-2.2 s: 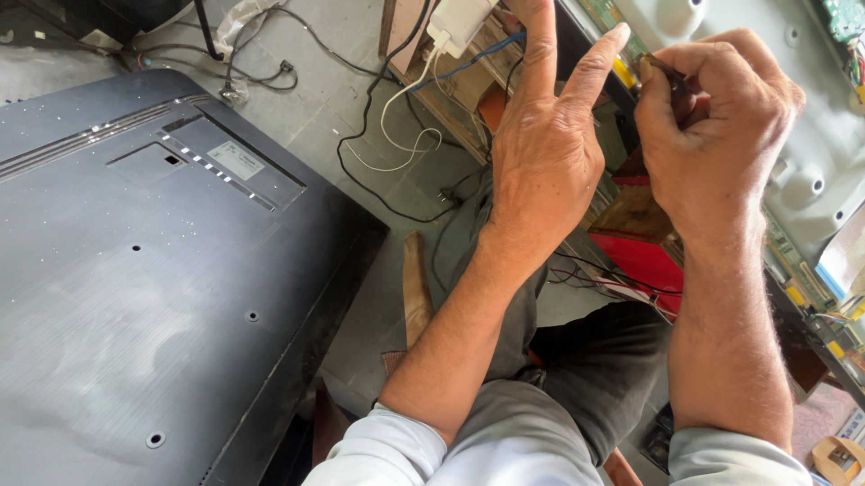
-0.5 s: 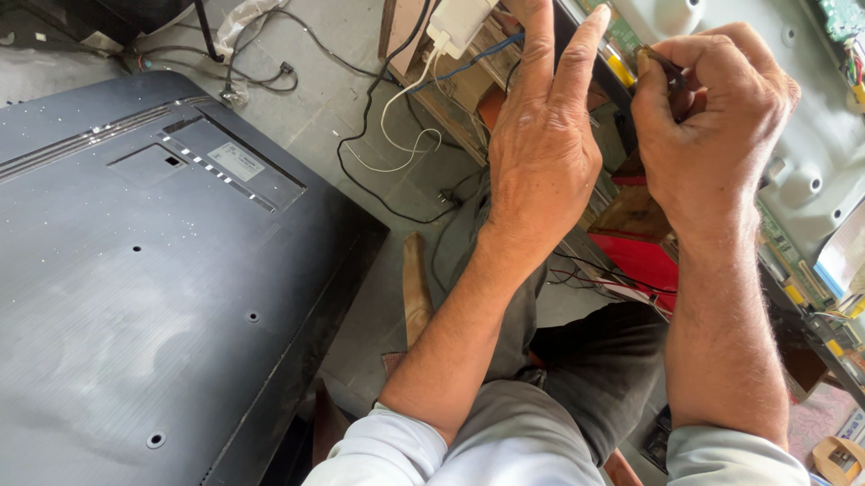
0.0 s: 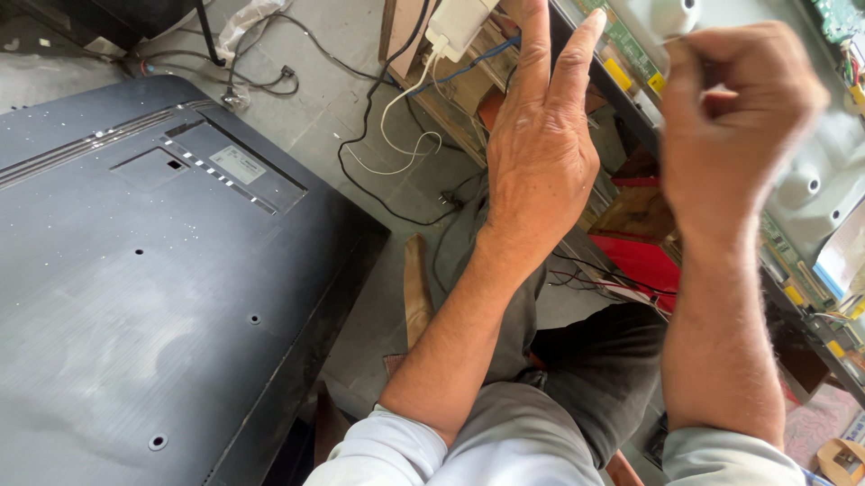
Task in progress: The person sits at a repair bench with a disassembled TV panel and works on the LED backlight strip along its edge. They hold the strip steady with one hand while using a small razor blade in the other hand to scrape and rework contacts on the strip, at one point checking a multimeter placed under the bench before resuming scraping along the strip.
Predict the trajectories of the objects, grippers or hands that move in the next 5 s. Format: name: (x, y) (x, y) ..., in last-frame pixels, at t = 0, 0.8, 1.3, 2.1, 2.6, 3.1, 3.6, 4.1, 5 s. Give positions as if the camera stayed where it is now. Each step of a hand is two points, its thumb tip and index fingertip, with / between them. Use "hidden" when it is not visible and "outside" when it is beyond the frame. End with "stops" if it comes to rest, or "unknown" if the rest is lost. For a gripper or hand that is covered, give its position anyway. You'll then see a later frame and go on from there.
double-edge razor blade: (703, 62) (715, 107) (732, 94) (713, 82) (679, 152) (663, 129) (681, 85) (679, 85) (677, 80)
left hand: (568, 96)/(592, 27) (558, 105)/(598, 38) (567, 99)/(602, 31) (596, 84)/(609, 30) (660, 129)/(689, 121) (643, 111)/(649, 102) (577, 95)/(614, 24) (571, 96)/(613, 28) (575, 98)/(618, 30)
right hand: (687, 62)/(685, 57) (705, 123)/(719, 71) (719, 89)/(719, 96) (702, 90)/(728, 46) (706, 140)/(701, 73) (656, 140)/(666, 121) (670, 83)/(672, 82) (677, 94)/(665, 81) (673, 92)/(669, 84)

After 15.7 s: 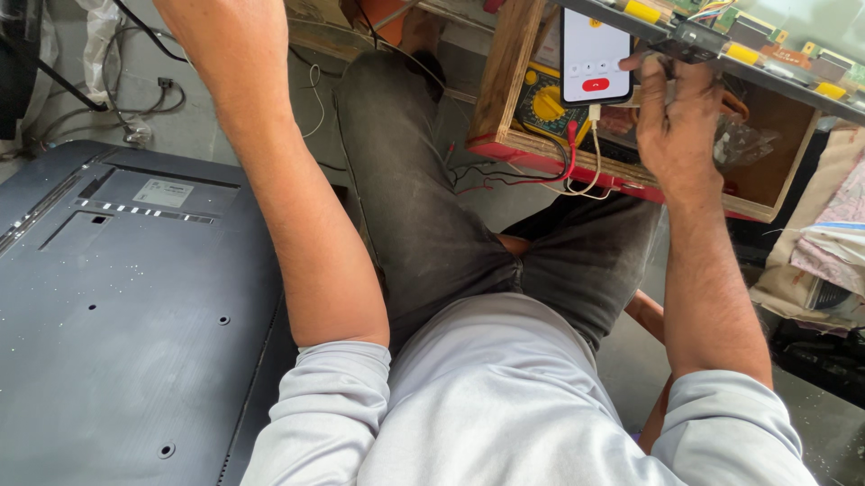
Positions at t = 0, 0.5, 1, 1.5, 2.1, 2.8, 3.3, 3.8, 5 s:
double-edge razor blade: hidden (637, 66) (543, 202) hidden hidden hidden hidden outside outside
right hand: (654, 64)/(651, 58) (633, 68)/(638, 59) (536, 187)/(546, 187) (549, 157)/(556, 154) (575, 5)/(584, 7) outside outside outside outside

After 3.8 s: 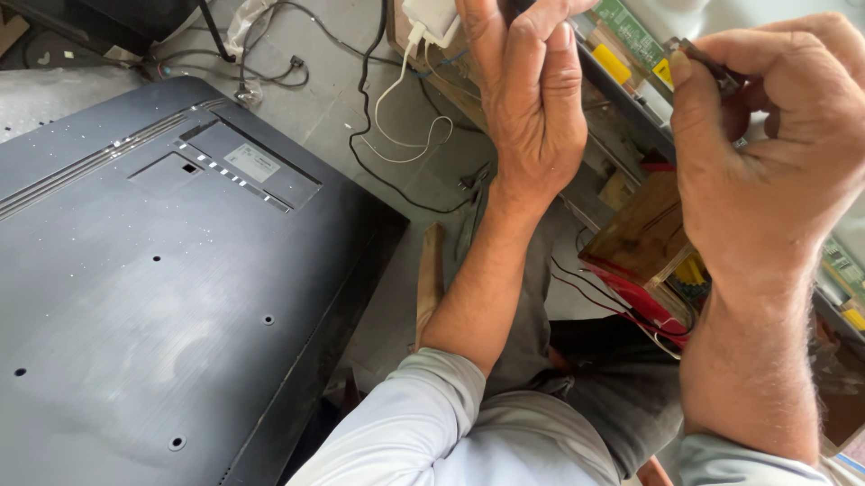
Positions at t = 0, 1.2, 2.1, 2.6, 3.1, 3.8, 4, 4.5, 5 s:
double-edge razor blade: (708, 66) (704, 70) (714, 71) (724, 70) (722, 63) (724, 59) stops
left hand: (562, 34)/(579, 10) (584, 22)/(604, 5) (596, 21)/outside (602, 18)/outside (605, 22)/outside (608, 22)/outside stops
right hand: (698, 104)/(695, 83) (706, 95)/(698, 82) (713, 94)/(705, 81) (721, 90)/(711, 80) (724, 85)/(714, 67) (721, 77)/(715, 66) stops

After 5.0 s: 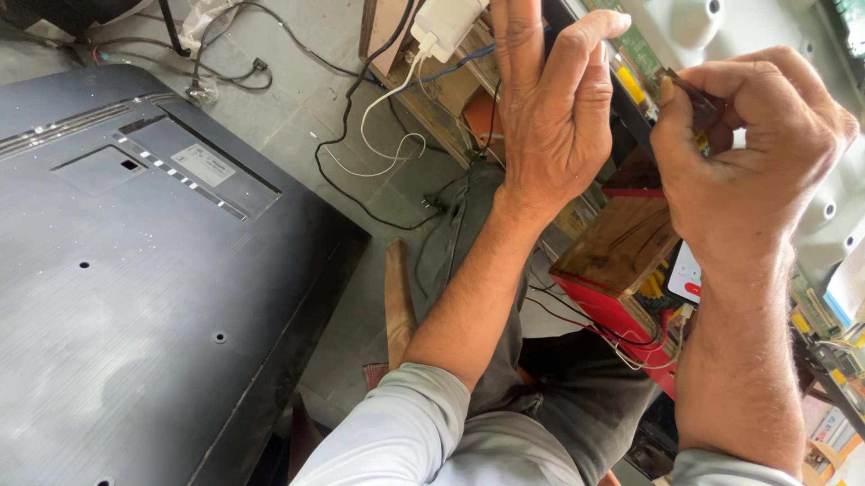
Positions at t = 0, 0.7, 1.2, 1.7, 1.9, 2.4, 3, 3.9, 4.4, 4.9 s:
double-edge razor blade: (693, 94) (690, 90) (693, 92) (688, 90) (688, 93) (683, 92) (682, 89) (686, 89) (680, 86) (679, 81)
right hand: (687, 111)/(684, 104) (685, 105)/(682, 100) (684, 105)/(684, 99) (682, 103)/(681, 96) (677, 98)/(680, 98) (676, 98)/(676, 92) (683, 102)/(679, 91) (680, 89)/(682, 87) stops

